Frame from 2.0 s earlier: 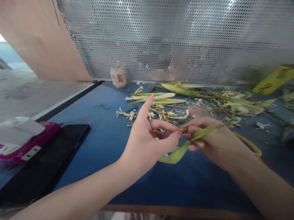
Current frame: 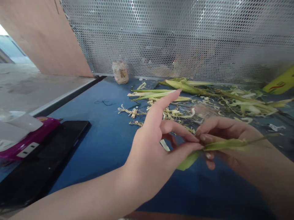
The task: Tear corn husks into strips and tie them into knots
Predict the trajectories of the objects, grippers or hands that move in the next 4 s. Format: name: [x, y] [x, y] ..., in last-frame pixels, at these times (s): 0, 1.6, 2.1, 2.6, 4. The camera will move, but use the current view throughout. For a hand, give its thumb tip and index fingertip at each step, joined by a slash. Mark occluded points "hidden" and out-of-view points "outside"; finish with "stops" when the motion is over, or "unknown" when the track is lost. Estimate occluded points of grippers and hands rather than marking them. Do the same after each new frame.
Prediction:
green corn husk strip: [204, 149] [197, 151] [199, 146] [194, 146] [194, 144]
left hand: [203, 142]/[177, 93] [193, 145]/[164, 88] [197, 145]/[165, 109] [197, 138]/[168, 119] [198, 144]/[191, 137]
right hand: [199, 139]/[202, 136] [226, 137]/[217, 123] unknown

